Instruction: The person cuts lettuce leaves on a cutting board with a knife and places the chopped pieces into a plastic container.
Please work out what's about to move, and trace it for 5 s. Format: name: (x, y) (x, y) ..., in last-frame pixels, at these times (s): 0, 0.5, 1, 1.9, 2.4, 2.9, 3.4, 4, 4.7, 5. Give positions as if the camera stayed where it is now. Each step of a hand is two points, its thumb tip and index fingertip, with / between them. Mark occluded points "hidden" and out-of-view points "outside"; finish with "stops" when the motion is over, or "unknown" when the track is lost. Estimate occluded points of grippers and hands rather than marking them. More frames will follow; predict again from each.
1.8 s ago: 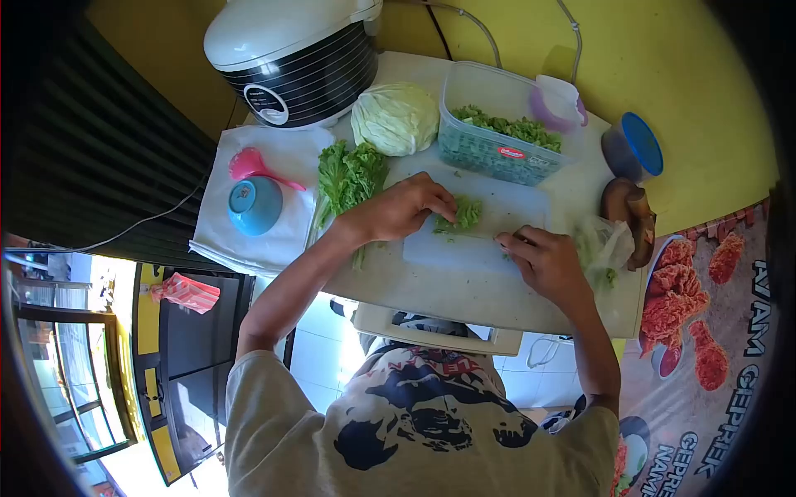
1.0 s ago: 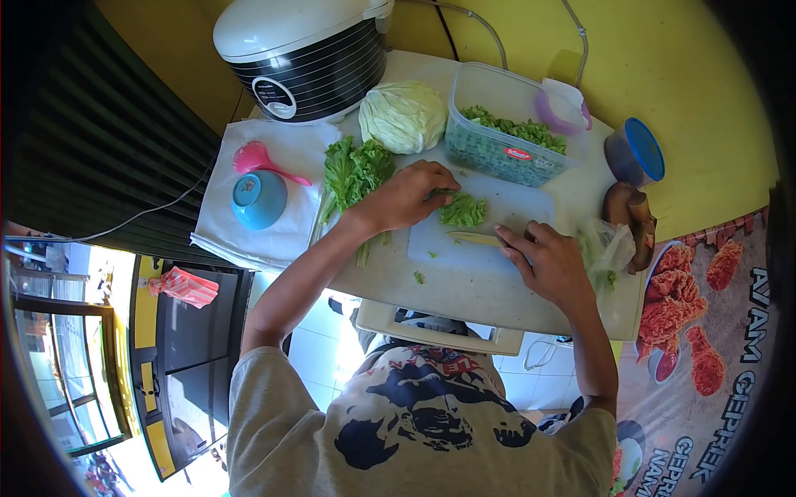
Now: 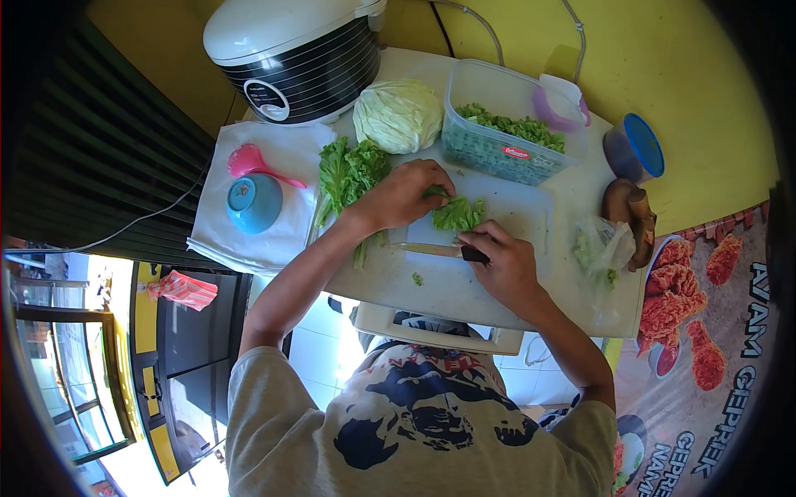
black-handled kitchen knife: (445, 251) (413, 298) (407, 295) (470, 208) (612, 224) (634, 237) (521, 216) (509, 212) (488, 242) (488, 244)
green lettuce leaf: (456, 212) (455, 214) (456, 214) (454, 217) (453, 216) (458, 206) (477, 240) (474, 222) stops
left hand: (443, 203)/(450, 193) (441, 204)/(449, 193) (445, 204)/(450, 194) (441, 208)/(449, 196) (444, 204)/(449, 194) (456, 211)/(463, 201) (479, 234)/(482, 218) (460, 222)/(466, 197) (459, 249)/(467, 223) (458, 249)/(467, 223)
right hand: (469, 255)/(463, 241) (438, 282)/(435, 275) (440, 277)/(434, 268) (493, 226)/(484, 205) (615, 243)/(617, 228) (631, 261)/(636, 248) (491, 250)/(492, 239) (514, 248)/(516, 206) (499, 293)/(501, 248) (500, 296)/(501, 249)

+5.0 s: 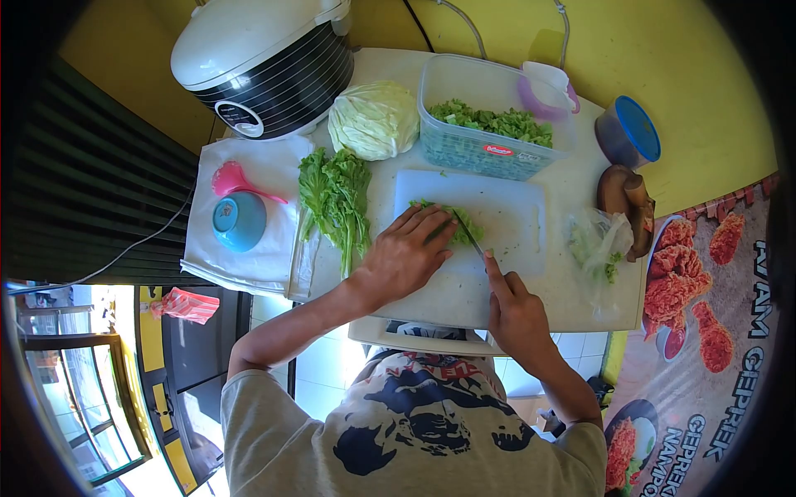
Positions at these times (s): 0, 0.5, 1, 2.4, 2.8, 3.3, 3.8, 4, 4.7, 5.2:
black-handled kitchen knife: (476, 246) (474, 242) (469, 233) (488, 246) (467, 234) (459, 234) (451, 221) (444, 213) (488, 267) (488, 225)
green lettuce leaf: (456, 225) (454, 224) (455, 225) (449, 225) (442, 221) (440, 217) (435, 215) (432, 212) (441, 218) (429, 219)
left hand: (445, 253)/(453, 227) (444, 254)/(452, 225) (445, 253)/(453, 226) (434, 213)/(439, 191) (428, 230)/(430, 208) (428, 231)/(425, 211) (428, 232)/(427, 215) (429, 233)/(425, 217) (426, 229)/(425, 210) (423, 220)/(418, 207)
right hand: (493, 298)/(489, 252) (492, 294)/(486, 250) (492, 284)/(483, 240) (505, 287)/(502, 250) (488, 276)/(480, 238) (481, 282)/(472, 240) (478, 271)/(465, 230) (469, 254)/(453, 214) (513, 311)/(505, 273) (501, 267)/(503, 231)

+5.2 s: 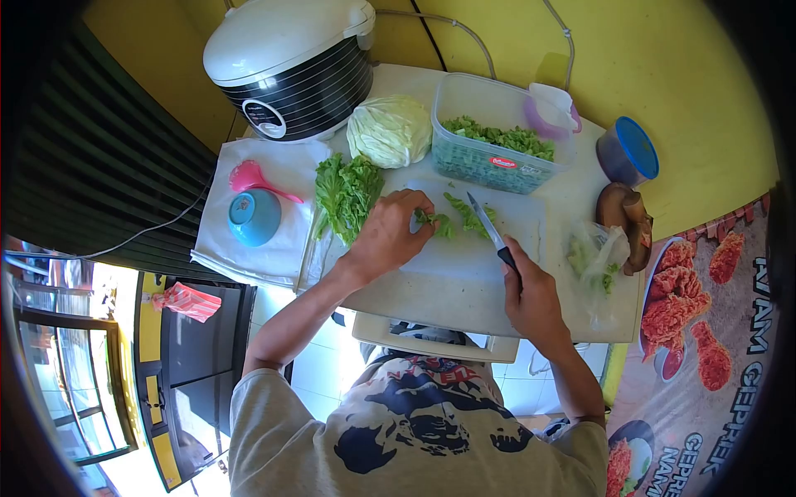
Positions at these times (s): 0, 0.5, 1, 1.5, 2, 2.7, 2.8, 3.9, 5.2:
black-handled kitchen knife: (491, 232) (469, 203) (461, 212) (476, 214) (482, 211) (473, 209) (472, 212) (468, 232) (449, 223)
green lettuce leaf: (437, 225) (449, 242) (442, 241) (446, 231) (453, 234) (424, 231) stops
left hand: (431, 225)/(427, 213) (442, 242)/(446, 232) (425, 234)/(431, 211) (425, 203)/(431, 176) (441, 226)/(435, 218) (423, 234)/(425, 211) (423, 237)/(424, 219) (422, 213)/(416, 200) (421, 210)/(418, 207)
right hand: (503, 272)/(505, 238) (463, 251)/(466, 237) (461, 255)/(466, 244) (478, 250)/(481, 239) (484, 243)/(487, 245) (478, 243)/(480, 223) (479, 247)/(480, 222) (487, 270)/(481, 230) (468, 266)/(457, 222)

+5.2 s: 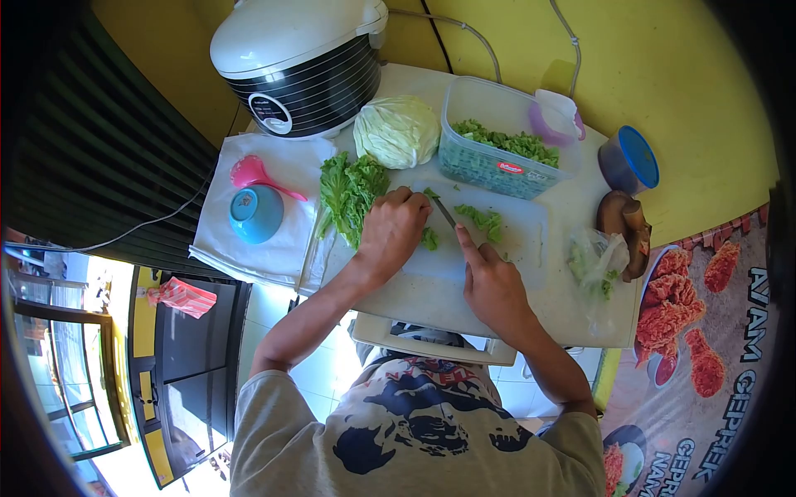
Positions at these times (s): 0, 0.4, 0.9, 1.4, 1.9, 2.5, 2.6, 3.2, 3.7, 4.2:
black-handled kitchen knife: (454, 226) (474, 242) (463, 243) (457, 245) (447, 233) (483, 208) (480, 200) (456, 192) (450, 192) (461, 241)
green lettuce leaf: (429, 232) (431, 228) (429, 230) (431, 231) (428, 233) (446, 231) (448, 241) (436, 240) stops
left hand: (426, 212)/(423, 209) (426, 200)/(424, 186) (423, 224)/(421, 207) (421, 227)/(426, 216) (421, 227)/(423, 218) (442, 228)/(452, 200) (441, 231)/(455, 201) (431, 233)/(442, 198) (422, 228)/(425, 204) (423, 227)/(425, 220)
right hand: (471, 269)/(462, 225) (490, 280)/(487, 242) (484, 282)/(473, 246) (479, 292)/(469, 251) (472, 279)/(458, 238) (481, 247)/(494, 204) (466, 236)/(479, 196) (451, 233)/(454, 229) (449, 227)/(456, 222) (485, 283)/(472, 243)

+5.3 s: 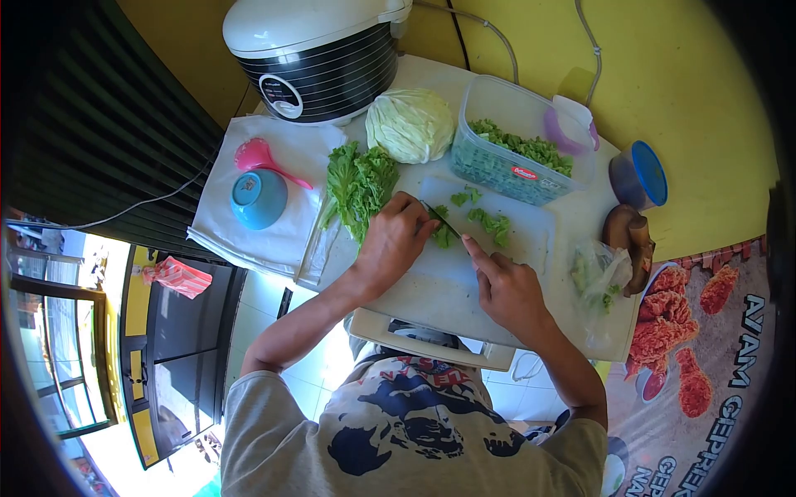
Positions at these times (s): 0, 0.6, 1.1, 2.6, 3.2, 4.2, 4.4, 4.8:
black-handled kitchen knife: (454, 231) (482, 238) (478, 244) (472, 206) (472, 247) (447, 231) (464, 249) (492, 262)
left hand: (432, 225)/(422, 220) (441, 214)/(444, 203) (439, 247)/(441, 234) (439, 227)/(440, 202) (428, 243)/(436, 225) (432, 261)/(439, 239) (432, 260)/(439, 239) (426, 241)/(430, 219)
right hand: (480, 274)/(467, 236) (495, 275)/(494, 238) (497, 279)/(491, 245) (464, 245)/(468, 240) (490, 287)/(487, 251) (471, 270)/(456, 236) (491, 291)/(478, 259) (512, 299)/(504, 268)

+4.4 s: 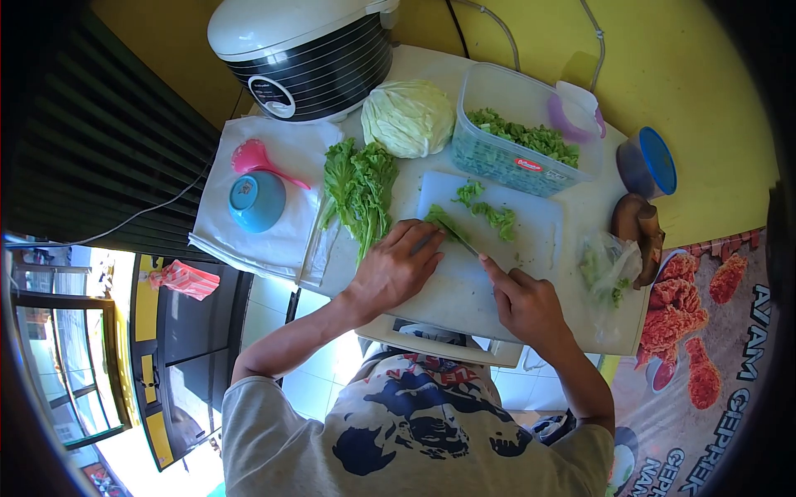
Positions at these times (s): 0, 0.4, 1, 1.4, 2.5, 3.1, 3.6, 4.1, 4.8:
black-handled kitchen knife: (468, 245) (497, 258) (496, 254) (490, 254) (496, 253) (479, 204) (473, 183) (480, 239) (473, 233)
green lettuce leaf: (443, 224) (446, 226) (454, 233) (449, 235) (454, 215) (473, 255) (443, 218) (436, 207) (440, 204)
left hand: (435, 258)/(441, 235) (428, 239)/(431, 216) (433, 242)/(439, 231) (432, 249)/(444, 242) (445, 228)/(443, 220) (464, 255)/(471, 246) (437, 222)/(436, 212) (429, 214)/(427, 198) (421, 220)/(431, 211)
right hand: (497, 288)/(482, 256) (518, 296)/(509, 265) (514, 290)/(507, 259) (513, 293)/(503, 262) (512, 289)/(507, 256) (477, 246)/(482, 208) (468, 217)/(475, 189) (498, 269)/(490, 236) (495, 267)/(484, 234)

